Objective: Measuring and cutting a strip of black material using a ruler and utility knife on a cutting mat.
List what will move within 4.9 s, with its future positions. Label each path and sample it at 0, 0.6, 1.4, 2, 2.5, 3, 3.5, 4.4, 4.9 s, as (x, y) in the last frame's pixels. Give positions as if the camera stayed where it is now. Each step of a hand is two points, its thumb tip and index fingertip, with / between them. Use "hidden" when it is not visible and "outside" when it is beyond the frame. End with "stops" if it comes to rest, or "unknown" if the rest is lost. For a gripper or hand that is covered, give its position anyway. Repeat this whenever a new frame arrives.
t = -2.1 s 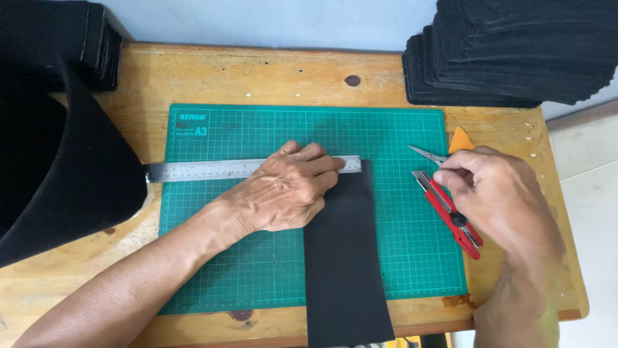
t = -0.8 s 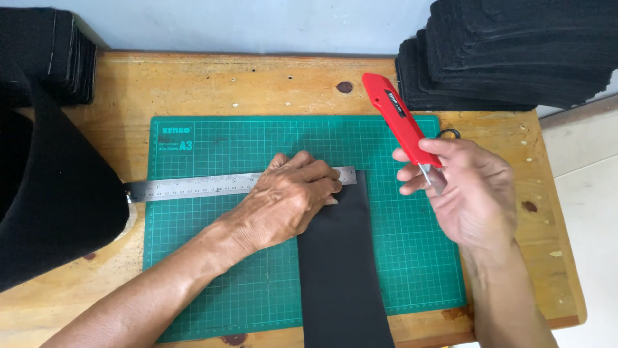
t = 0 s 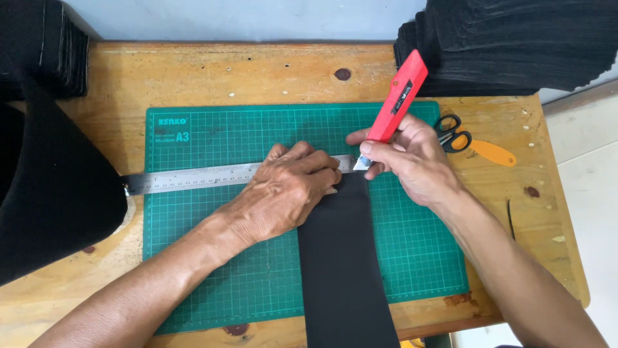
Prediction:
red utility knife: (393, 106) (394, 92) (387, 99) (382, 102) (371, 103) (369, 101) (375, 92) (372, 101) (369, 102)
left hand: (336, 185)/(334, 188) (330, 183)/(346, 181) (338, 190)/(351, 178) stops
right hand: (361, 149)/(366, 134) (361, 149)/(374, 112) (357, 142)/(370, 81) (354, 148)/(361, 84) (349, 154)/(347, 105) (347, 151)/(345, 102) (349, 143)/(349, 92) (353, 151)/(344, 98) (351, 155)/(341, 102)

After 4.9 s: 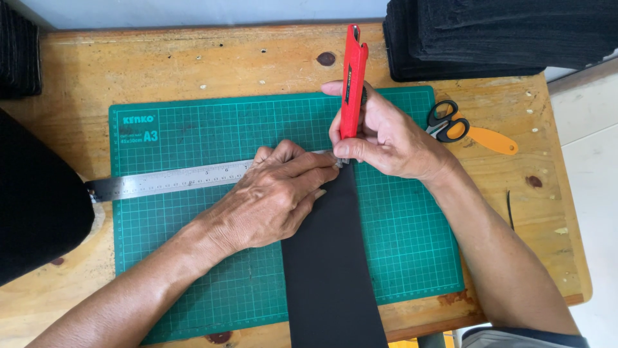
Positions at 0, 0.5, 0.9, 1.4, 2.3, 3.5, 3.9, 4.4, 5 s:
steel ruler: (214, 174) (214, 174) (214, 174) (214, 174) (214, 174) (214, 174) (214, 174) (217, 180) (199, 27)
red utility knife: (352, 90) (350, 91) (357, 78) (357, 89) (357, 88) (378, 93) stops
black material strip: (326, 251) (326, 251) (326, 251) (326, 251) (326, 251) (326, 251) (326, 251) (326, 253) (301, 197)
left hand: (317, 188)/(338, 174) (320, 188)/(338, 173) (320, 188)/(338, 173) (319, 189)/(339, 174) (322, 189)/(337, 173) (320, 192)/(337, 174) (321, 192)/(338, 176) (279, 177)/(277, 152) (167, 51)/(155, 10)
right hand: (336, 150)/(323, 91) (332, 151)/(323, 91) (335, 135)/(329, 86) (336, 149)/(326, 94) (335, 148)/(332, 103) (362, 147)/(363, 131) (356, 168)/(357, 164) (347, 184)/(355, 152) (337, 134)/(347, 134)

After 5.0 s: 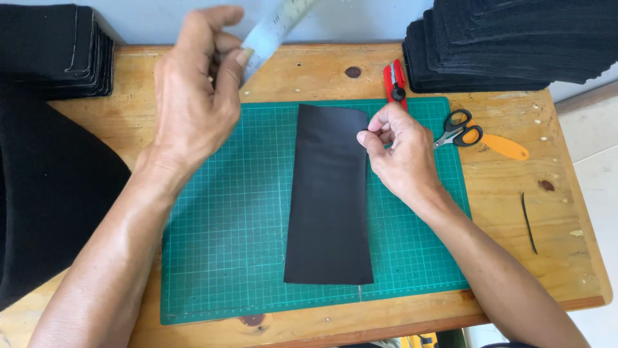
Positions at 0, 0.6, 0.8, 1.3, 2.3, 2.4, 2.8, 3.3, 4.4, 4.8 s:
steel ruler: (270, 34) (246, 119) (287, 159) (332, 213) (336, 213) (337, 211) (343, 209) (356, 207) (361, 202) (362, 206)
left hand: (240, 53)/(237, 21) (228, 36)/(227, 15) (284, 104)/(287, 86) (329, 185)/(331, 141) (339, 204)/(331, 146) (335, 234)/(332, 145) (341, 236)/(336, 142) (355, 234)/(354, 144) (372, 256)/(358, 158) (376, 236)/(357, 163)
right hand: (363, 135)/(372, 134) (363, 153)/(365, 136) (366, 174)/(370, 156) (357, 182)/(365, 157) (359, 217)/(353, 199) (360, 285)/(357, 262) (379, 290)/(377, 268) (384, 275)/(382, 269) (383, 266)/(382, 263) (382, 281)/(380, 258)

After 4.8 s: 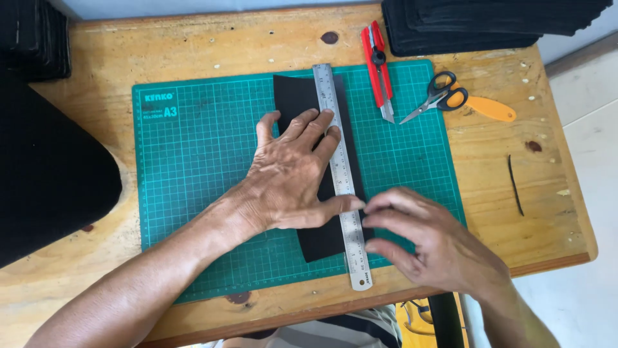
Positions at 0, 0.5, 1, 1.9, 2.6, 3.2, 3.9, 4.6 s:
left hand: (359, 205)/(337, 132) (344, 201)/(331, 121) (339, 188)/(328, 134) (347, 206)/(327, 138) (353, 218)/(335, 125) (355, 217)/(334, 126) (347, 216)/(335, 135) (345, 218)/(331, 142)
right hand: (365, 249)/(363, 227) (345, 84)/(336, 66) (336, 82)/(330, 71) (349, 153)/(340, 139) (378, 240)/(367, 232) (370, 231)/(367, 234) (372, 230)/(370, 237) (364, 119)/(363, 119)

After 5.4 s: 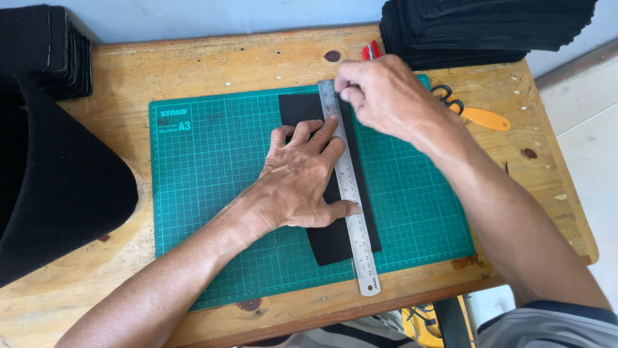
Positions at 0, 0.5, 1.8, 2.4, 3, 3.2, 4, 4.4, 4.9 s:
red utility knife: (372, 56) (380, 89) (378, 146) (360, 135) (352, 131) (351, 130) (361, 164) (369, 192) (381, 232)
right hand: (353, 91)/(344, 101) (376, 79)/(386, 86) (371, 160)/(381, 114) (358, 153)/(359, 108) (356, 153)/(353, 102) (355, 152)/(351, 102) (363, 183)/(357, 134) (370, 210)/(364, 161) (381, 255)/(372, 197)

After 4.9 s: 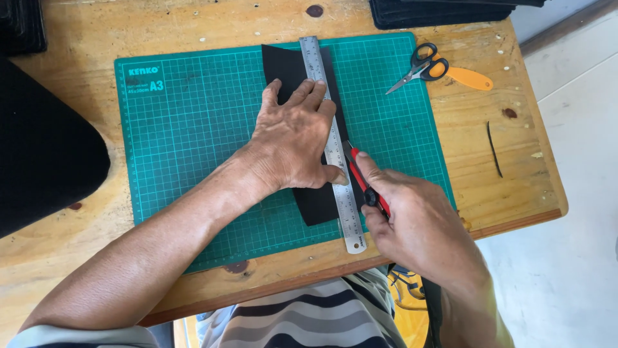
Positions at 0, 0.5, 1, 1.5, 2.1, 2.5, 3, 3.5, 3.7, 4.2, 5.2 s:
red utility knife: (368, 187) (376, 218) (379, 239) (383, 261) (372, 96) (348, 81) (346, 86) (336, 86) (340, 96) (342, 116) (361, 183)
right hand: (369, 211)/(358, 154) (376, 242)/(363, 181) (382, 268)/(369, 205) (392, 294)/(375, 226) (362, 121)/(373, 68) (343, 100)/(350, 53) (341, 106)/(344, 59) (341, 107)/(329, 61) (347, 119)/(332, 74) (348, 136)/(336, 88) (360, 210)/(354, 153)

